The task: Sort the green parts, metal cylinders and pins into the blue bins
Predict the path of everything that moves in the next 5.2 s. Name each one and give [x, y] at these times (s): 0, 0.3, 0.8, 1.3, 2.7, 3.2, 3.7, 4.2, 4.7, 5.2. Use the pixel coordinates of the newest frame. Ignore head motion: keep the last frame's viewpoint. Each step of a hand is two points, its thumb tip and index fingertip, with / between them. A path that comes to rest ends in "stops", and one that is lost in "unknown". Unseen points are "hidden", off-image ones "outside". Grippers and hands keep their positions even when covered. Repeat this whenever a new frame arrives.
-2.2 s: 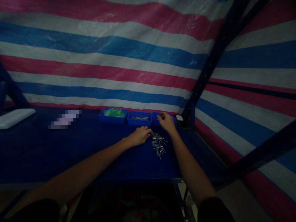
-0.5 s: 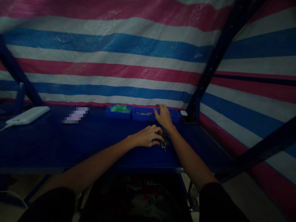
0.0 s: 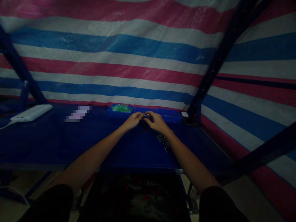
metal cylinder: hidden hidden hidden hidden hidden [145, 116] [147, 115] [158, 102] hidden hidden
left hand: [144, 115]/[145, 117] [145, 113]/[145, 118] [147, 116]/[147, 115] [146, 116]/[146, 115] [153, 133]/[152, 132] [143, 115]/[145, 121] [144, 114]/[146, 118] [159, 135]/[161, 131] [149, 121]/[150, 123] [144, 114]/[145, 115]
right hand: [146, 119]/[144, 115] [148, 117]/[148, 119] [149, 112]/[149, 118] [148, 115]/[147, 118] [151, 117]/[150, 115] [147, 120]/[145, 119] [146, 118]/[146, 113] [158, 105]/[158, 102] [147, 116]/[146, 116] [146, 115]/[147, 120]

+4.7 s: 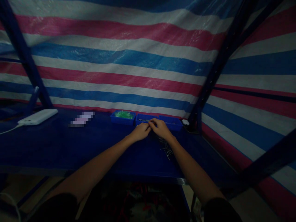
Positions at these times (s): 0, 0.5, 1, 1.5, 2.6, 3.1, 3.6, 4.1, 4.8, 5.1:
pile of metal pins: [166, 149] [166, 149] [166, 149] [168, 147] hidden [148, 141] stops
thin metal pin: hidden hidden hidden hidden hidden hidden [145, 128] [146, 127] [157, 119] hidden
left hand: [151, 128]/[152, 129] [146, 121]/[147, 121] [146, 118]/[149, 123] [182, 159]/[182, 143] [160, 141]/[160, 131] [145, 134]/[146, 133] [145, 130]/[146, 131] [144, 127]/[145, 126] [139, 130]/[135, 131] [128, 133]/[130, 133]
right hand: [149, 123]/[148, 122] [148, 122]/[148, 126] [151, 119]/[150, 118] [157, 114]/[160, 108] [157, 124]/[152, 128] [148, 123]/[144, 129] [147, 130]/[145, 130] [147, 130]/[147, 130] [158, 119]/[157, 121] [169, 119]/[173, 116]

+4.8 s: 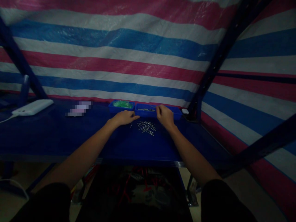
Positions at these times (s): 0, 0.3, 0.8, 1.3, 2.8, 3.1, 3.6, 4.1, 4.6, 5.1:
thin metal pin: [131, 125] [131, 121] [139, 117] [144, 114] hidden hidden hidden hidden hidden hidden
thin metal pin: hidden hidden hidden hidden hidden hidden [141, 118] [142, 117] [159, 112] hidden
thin metal pin: hidden hidden hidden hidden hidden hidden hidden hidden [139, 127] [143, 118]
left hand: [139, 119]/[134, 120] [127, 123]/[129, 122] [135, 118]/[137, 119] [142, 116]/[142, 114] [136, 126]/[137, 126] [138, 127]/[137, 126] [140, 116]/[139, 121] [141, 113]/[139, 120] [136, 127]/[136, 127] [141, 118]/[141, 119]
right hand: [157, 108]/[157, 110] [169, 108]/[173, 105] [144, 120]/[144, 115] [147, 116]/[146, 117] [166, 108]/[170, 107] [146, 118]/[147, 113] [144, 120]/[143, 120] [143, 118]/[144, 121] [159, 111]/[161, 114] [144, 119]/[146, 122]

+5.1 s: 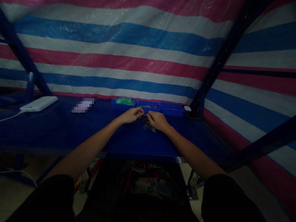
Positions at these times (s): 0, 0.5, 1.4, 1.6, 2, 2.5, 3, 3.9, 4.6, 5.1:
thin metal pin: [145, 114] [154, 108] hidden hidden hidden hidden hidden hidden hidden hidden
thin metal pin: hidden hidden [136, 126] [136, 126] [136, 126] [139, 121] [146, 113] hidden hidden hidden
left hand: [143, 115]/[143, 115] [143, 114]/[143, 115] [142, 112]/[144, 111] [144, 114]/[144, 113] [144, 115]/[142, 117] [137, 122]/[137, 123] [144, 112]/[144, 113] [143, 119]/[143, 117] [141, 112]/[141, 117] [143, 111]/[142, 115]
right hand: [146, 115]/[148, 118] [154, 108]/[155, 111] [147, 116]/[147, 113] [148, 114]/[148, 115] [148, 113]/[149, 115] [162, 105]/[164, 105] [147, 114]/[147, 115] [166, 103]/[168, 104] [147, 116]/[147, 115] [147, 115]/[147, 114]

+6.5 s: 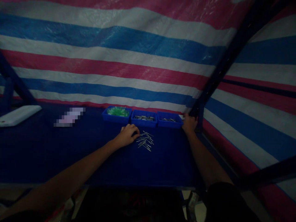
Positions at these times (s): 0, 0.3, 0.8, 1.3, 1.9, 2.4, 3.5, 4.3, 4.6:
small white case: [181, 117] [180, 117] [178, 114] [176, 110] [176, 110] [176, 110] [176, 110] [176, 110] [181, 112]
left hand: [139, 135]/[138, 135] [138, 133]/[137, 135] [136, 134]/[136, 135] [136, 132]/[136, 134] [136, 129]/[135, 135] [137, 130]/[136, 138] [135, 130]/[137, 134] [137, 137]/[139, 137] [135, 135]/[138, 136]
right hand: [181, 118]/[184, 117] [180, 121]/[180, 118] [186, 115]/[185, 114] [179, 119]/[176, 118] [159, 118]/[158, 115] [143, 130]/[141, 132] [143, 133]/[141, 131] [178, 111]/[178, 111] unknown

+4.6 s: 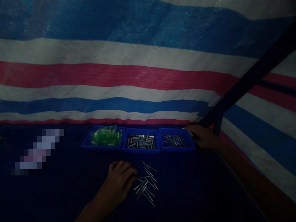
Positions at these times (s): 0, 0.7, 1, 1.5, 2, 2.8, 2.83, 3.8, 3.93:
small white case: [194, 131] [203, 129] [203, 132] [200, 130] stops
thin metal pin: hidden hidden [139, 174] [141, 170] [144, 179] hidden hidden hidden hidden
left hand: [133, 175]/[138, 175] [134, 174]/[136, 174] [133, 171]/[135, 173] [134, 169]/[137, 169] [138, 177]/[140, 176] [139, 188]/[138, 180] [139, 189]/[138, 181] [137, 178]/[137, 176] [140, 176]/[139, 175]

